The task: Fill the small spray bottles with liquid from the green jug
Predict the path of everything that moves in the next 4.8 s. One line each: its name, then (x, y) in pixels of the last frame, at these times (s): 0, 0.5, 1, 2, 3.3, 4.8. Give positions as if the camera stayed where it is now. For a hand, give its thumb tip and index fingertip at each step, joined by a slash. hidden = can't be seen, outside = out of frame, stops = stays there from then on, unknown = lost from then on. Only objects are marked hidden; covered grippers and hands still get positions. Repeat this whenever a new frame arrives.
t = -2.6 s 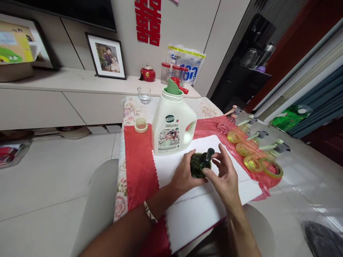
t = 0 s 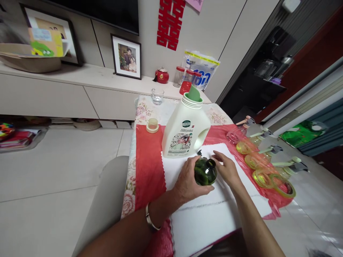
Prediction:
dark green round bottle: (205, 172) (206, 173) (211, 167) (223, 100) (220, 92) (221, 89)
black pump head with tube: (206, 156) (197, 157) stops
left hand: (210, 188)/(201, 157) (216, 194)/(200, 157) unknown
right hand: (210, 158)/(211, 151) (215, 190)/(213, 159) (209, 176)/(222, 148) (218, 113)/(226, 72) (221, 105)/(216, 65) (222, 102)/(216, 64)

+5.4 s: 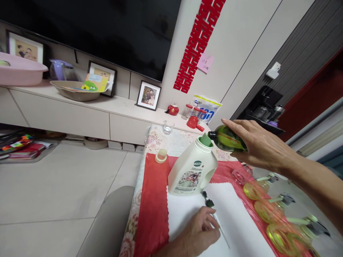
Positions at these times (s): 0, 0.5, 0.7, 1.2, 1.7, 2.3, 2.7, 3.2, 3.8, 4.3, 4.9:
dark green round bottle: (228, 138) (228, 137) (228, 137) (227, 135) (226, 134) (224, 132) (223, 131) (222, 130) (221, 129) (237, 141) (209, 208)
left hand: (216, 237)/(215, 215) (217, 237)/(215, 215) (217, 238)/(215, 215) (217, 237)/(215, 214) (217, 237)/(215, 215) (216, 237)/(215, 214) (217, 236)/(216, 214) (217, 237)/(216, 215) (216, 235)/(215, 214) (216, 233)/(214, 212) (219, 227)/(203, 189)
right hand: (231, 147)/(223, 121) (232, 145)/(221, 119) (232, 144)/(221, 119) (231, 142)/(220, 119) (231, 138)/(217, 121) (239, 135)/(213, 123) (237, 135)/(211, 124) (234, 130)/(209, 124) (236, 132)/(207, 123) (234, 153)/(237, 121) (211, 233)/(217, 188)

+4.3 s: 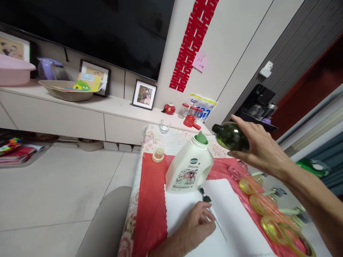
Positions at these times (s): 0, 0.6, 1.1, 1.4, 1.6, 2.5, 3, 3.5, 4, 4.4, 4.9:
dark green round bottle: (231, 137) (208, 203) (206, 204) (208, 205) (211, 211) (214, 216) (211, 213) stops
black pump head with tube: (206, 198) (209, 198) (211, 199) (236, 190) (272, 197) (234, 199) (223, 198) stops
left hand: (213, 227)/(211, 207) (215, 220)/(200, 185) (211, 216)/(197, 187) (214, 222)/(198, 189) (214, 231)/(200, 190) (216, 238)/(207, 192) (214, 232)/(204, 191) (217, 234)/(204, 192) (216, 235)/(203, 192) stops
right hand: (228, 149)/(231, 118) (208, 227)/(213, 184) (207, 202)/(205, 198) (231, 192)/(230, 187) (268, 199)/(263, 188) (227, 205)/(226, 191) (222, 205)/(216, 188) (221, 207)/(216, 189) (221, 207)/(224, 182) (223, 206)/(227, 179) (221, 206)/(227, 179)

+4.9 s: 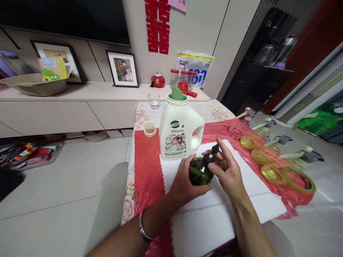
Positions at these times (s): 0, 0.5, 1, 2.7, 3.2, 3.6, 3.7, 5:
dark green round bottle: (200, 172) (201, 173) (200, 169) (205, 125) stops
black pump head with tube: (210, 156) (212, 158) (207, 153) (207, 113) stops
yellow ribbed spray bottle: (273, 173) (273, 173) (273, 173) (273, 173) hidden hidden hidden (192, 205)
grey and green trigger spray head: (308, 156) (308, 156) (308, 156) (308, 156) hidden hidden hidden (182, 174)
left hand: (209, 189)/(196, 156) (209, 189)/(196, 156) (209, 186)/(193, 152) (200, 181)/(207, 170) (201, 182)/(206, 171) (201, 181)/(206, 171) (201, 180)/(206, 171) (196, 180)/(206, 173)
right hand: (209, 163)/(218, 137) (206, 165)/(220, 138) (196, 180)/(199, 152) (280, 175)/(299, 176) unknown

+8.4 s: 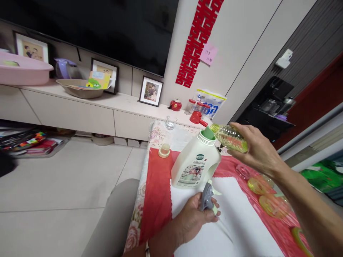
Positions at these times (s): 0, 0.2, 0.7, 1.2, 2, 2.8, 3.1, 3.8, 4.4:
right hand: (230, 147)/(230, 124) (231, 146)/(228, 124) (233, 145)/(227, 123) (233, 144)/(226, 122) (234, 144)/(225, 122) (237, 143)/(226, 122) stops

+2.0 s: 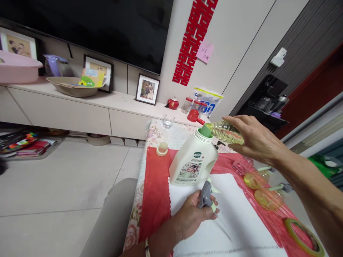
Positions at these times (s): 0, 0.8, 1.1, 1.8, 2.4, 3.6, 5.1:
right hand: (230, 141)/(222, 119) (233, 140)/(223, 119) (233, 139)/(222, 119) (234, 139)/(222, 118) (234, 138)/(222, 117) (235, 137)/(222, 116) (234, 135)/(222, 117)

